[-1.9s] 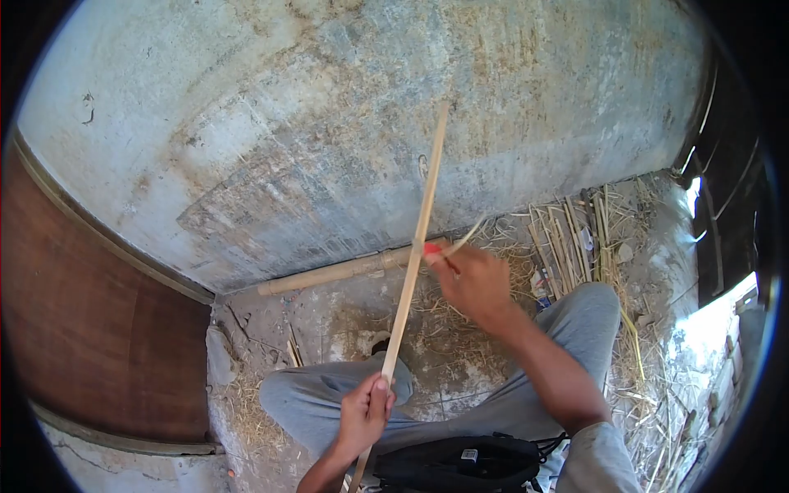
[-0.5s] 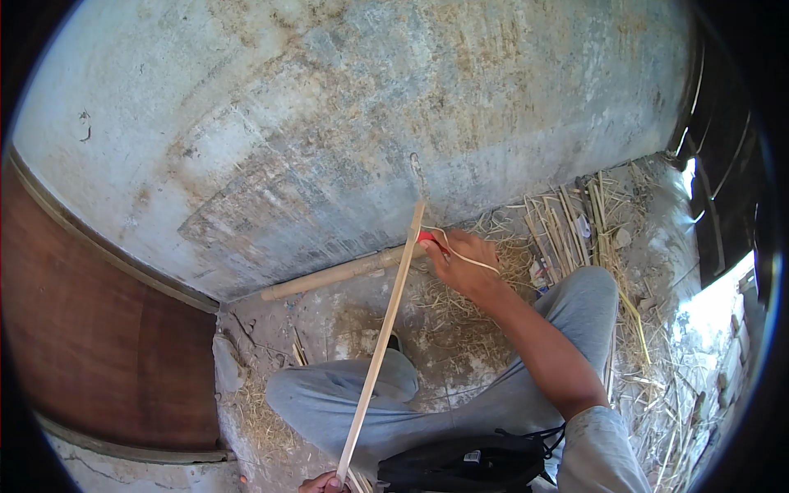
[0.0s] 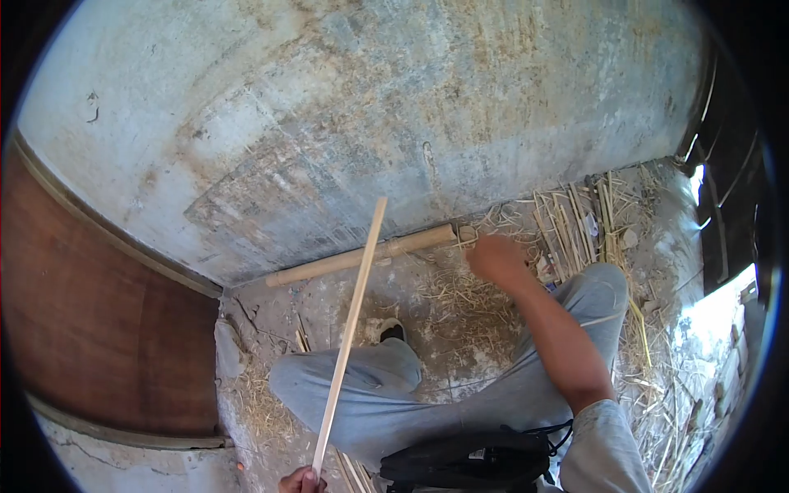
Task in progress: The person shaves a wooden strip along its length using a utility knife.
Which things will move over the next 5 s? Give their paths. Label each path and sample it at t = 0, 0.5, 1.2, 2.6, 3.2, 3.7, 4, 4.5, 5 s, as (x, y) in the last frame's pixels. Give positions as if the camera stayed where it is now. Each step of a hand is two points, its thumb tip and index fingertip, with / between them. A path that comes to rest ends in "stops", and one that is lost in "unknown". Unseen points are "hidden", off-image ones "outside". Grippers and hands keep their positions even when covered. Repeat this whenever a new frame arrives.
long thin wooden strip: (346, 345) (334, 265) (293, 245) (324, 245) (337, 215) (382, 284) (379, 259) (394, 270) (390, 274)
red utility knife: (448, 267) (450, 310) (635, 243) (448, 209) (437, 219) (397, 280) (417, 256) (410, 286) (402, 291)
left hand: (309, 470)/(323, 480) (293, 391)/(301, 390) (286, 274)/(277, 260) (309, 259)/(303, 247) (308, 312)/(308, 306) (386, 323)/(392, 320) (376, 322)/(384, 313) (396, 297)/(406, 298) (394, 306)/(404, 306)
right hand: (473, 253)/(481, 254) (459, 315)/(465, 299) (616, 234)/(622, 245) (448, 211)/(434, 194) (435, 233)/(441, 215) (402, 294)/(402, 272) (419, 269)/(422, 253) (413, 295)/(419, 278) (405, 302)/(416, 285)

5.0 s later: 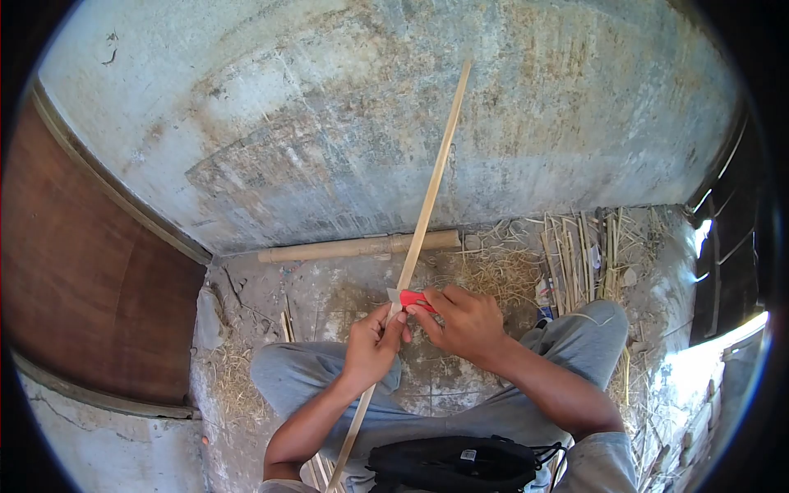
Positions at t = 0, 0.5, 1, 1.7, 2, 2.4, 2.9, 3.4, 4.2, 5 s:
long thin wooden strip: (404, 279) (401, 279) (407, 274) (406, 274) (408, 274) (402, 292) (419, 320) (406, 316) (397, 327) (392, 343)
red utility knife: (415, 299) (412, 296) (418, 290) (422, 276) (425, 275) (427, 273) (488, 228) (463, 254) (446, 268) (457, 252)
left hand: (403, 314)/(413, 315) (398, 318)/(408, 315) (400, 322)/(407, 321) (395, 334)/(402, 332) (394, 340)/(401, 339) (385, 372)/(389, 370) (367, 424)/(374, 419) (352, 435)/(360, 432) (349, 447)/(357, 453) (337, 466)/(341, 475)
right hand: (417, 311)/(431, 296) (415, 309)/(431, 295) (418, 305)/(434, 288) (426, 290)/(442, 276) (428, 289)/(443, 275) (430, 286)/(444, 274) (488, 232)/(496, 232) (464, 264)/(473, 252) (446, 279)/(459, 267) (458, 262)/(468, 249)

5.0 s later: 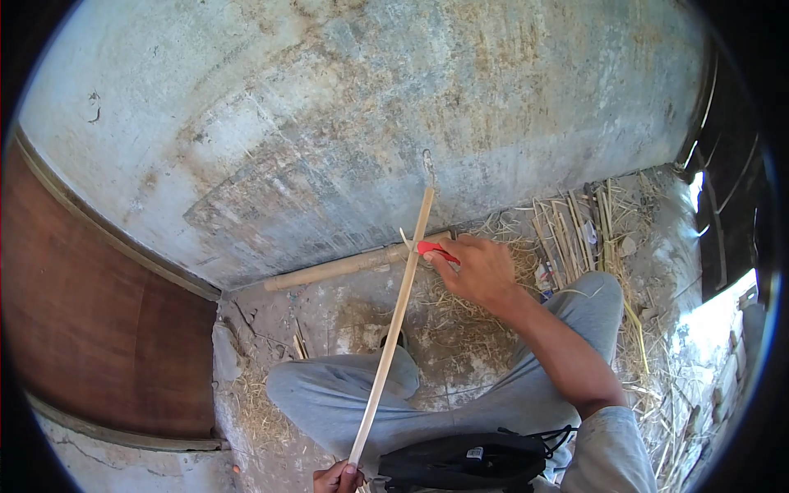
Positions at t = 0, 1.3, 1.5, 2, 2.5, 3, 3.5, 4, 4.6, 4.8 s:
long thin wooden strip: (390, 345) (352, 367) (343, 330) (358, 252) (393, 262) (387, 259) (384, 261) (377, 269) (362, 292) (368, 291)
red utility knife: (432, 250) (468, 211) (448, 250) (421, 260) (413, 280) (403, 283) (402, 282) (395, 287) (391, 316) (386, 322)
left hand: (352, 466)/(358, 476) (316, 486)/(326, 491) (314, 459)/(328, 460) (350, 290)/(368, 297) (384, 300)/(399, 306) (376, 311)/(393, 320) (370, 332)/(385, 343) (363, 339)/(382, 348) (356, 329)/(377, 332) (361, 329)/(382, 335)
right hand: (433, 259)/(442, 245) (474, 212)/(487, 222) (445, 250)/(461, 251) (417, 266)/(422, 253) (412, 291)/(422, 276) (406, 296)/(418, 279) (406, 295)/(416, 276) (398, 299)/(408, 282) (392, 325)/(400, 310) (390, 332)/(396, 315)

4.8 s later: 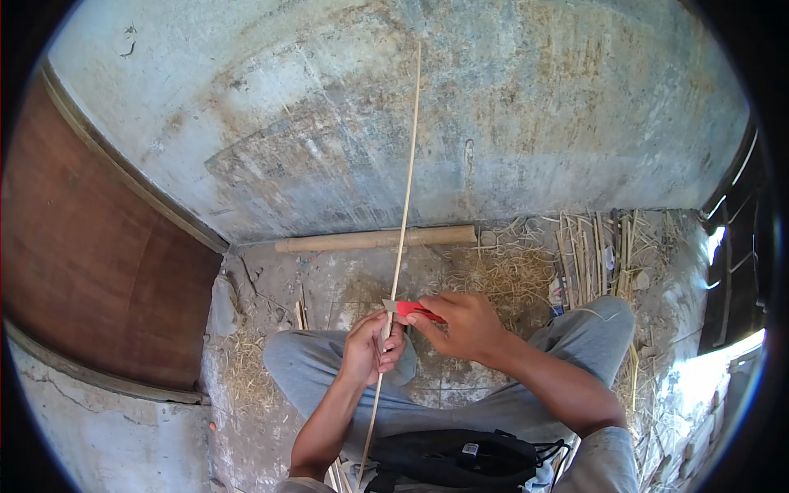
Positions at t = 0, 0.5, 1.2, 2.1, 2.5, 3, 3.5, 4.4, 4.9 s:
long thin wooden strip: (397, 274) (394, 275) (398, 271) (402, 275) (408, 273) (417, 260) (411, 253) (413, 259) (407, 263)
red utility knife: (412, 309) (405, 307) (410, 298) (413, 309) (419, 289) (421, 298) (422, 290) (427, 285) (421, 283)
left hand: (382, 312)/(403, 321) (381, 316)/(401, 326) (381, 320)/(400, 331) (384, 324)/(406, 334) (385, 329)/(405, 341) (392, 336)/(410, 339) (392, 339)/(402, 337) (394, 338)/(400, 328) (383, 338)/(400, 339)
right hand: (414, 321)/(423, 304) (412, 320)/(423, 301) (415, 311)/(430, 293) (417, 324)/(430, 305) (422, 302)/(437, 285) (426, 312)/(440, 295) (425, 304)/(439, 287) (429, 298)/(448, 283) (422, 296)/(441, 280)

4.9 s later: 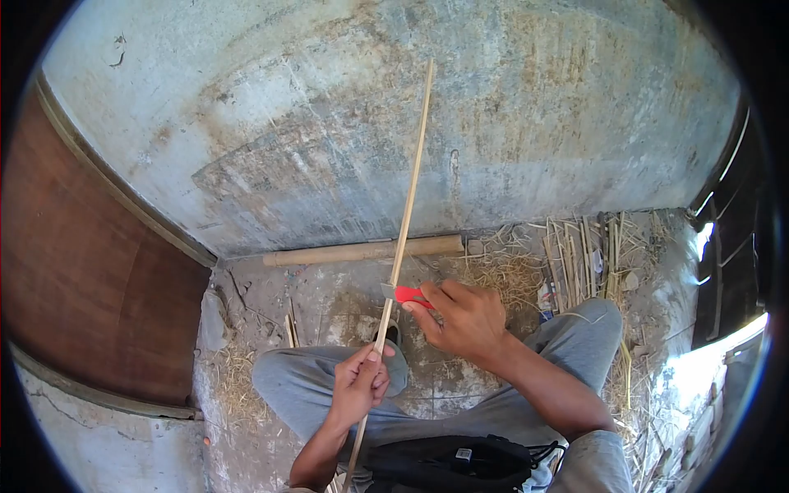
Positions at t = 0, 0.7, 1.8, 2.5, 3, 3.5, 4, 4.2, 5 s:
long thin wooden strip: (394, 276) (385, 285) (388, 297) (405, 320) (387, 326) (394, 349) (382, 355) (379, 358) (340, 322)
red utility knife: (409, 296) (402, 303) (412, 289) (459, 236) (441, 245) (476, 225) (468, 230) (466, 232) (464, 244)
left hand: (374, 351)/(391, 352) (373, 366)/(387, 363) (374, 381)/(382, 374) (363, 425)/(368, 417) (344, 437)/(351, 420) (324, 465)/(334, 454) (318, 467)/(328, 459) (314, 469)/(324, 461) (311, 433)/(323, 428)
right hand: (411, 309)/(429, 293) (405, 317)/(420, 298) (415, 299)/(429, 286) (458, 244)/(469, 237) (440, 252)/(450, 244) (475, 230)/(483, 230) (468, 234)/(476, 233) (467, 237)/(474, 232) (462, 248)/(468, 248)

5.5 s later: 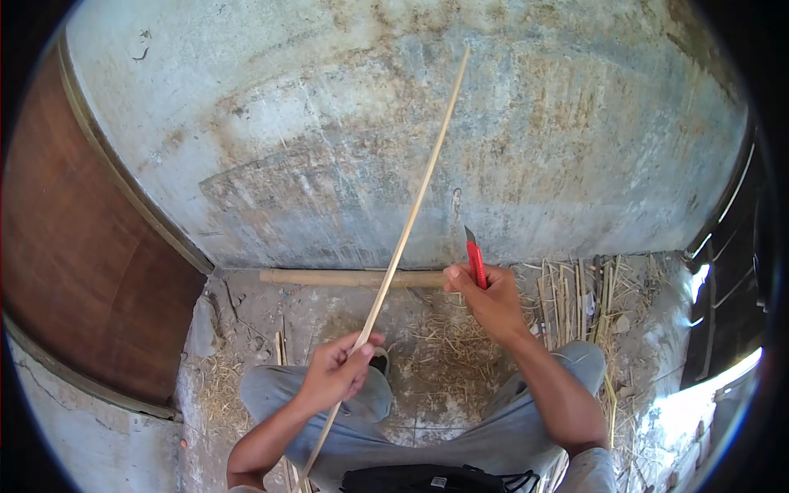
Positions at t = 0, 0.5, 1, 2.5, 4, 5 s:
long thin wooden strip: (390, 274) (426, 309) (418, 311) (417, 307) (400, 307) (398, 310)
red utility knife: (476, 260) (451, 281) (439, 287) (457, 277) (431, 305) (407, 339)
left hand: (368, 346)/(382, 339) (404, 344)/(421, 349) (399, 343)/(415, 342) (391, 344)/(409, 352) (388, 343)/(395, 347) (382, 345)/(399, 356)
right hand: (450, 270)/(449, 281) (422, 296)/(425, 295) (422, 294)/(422, 307) (437, 294)/(433, 293) (429, 314)/(429, 303) (404, 350)/(420, 332)

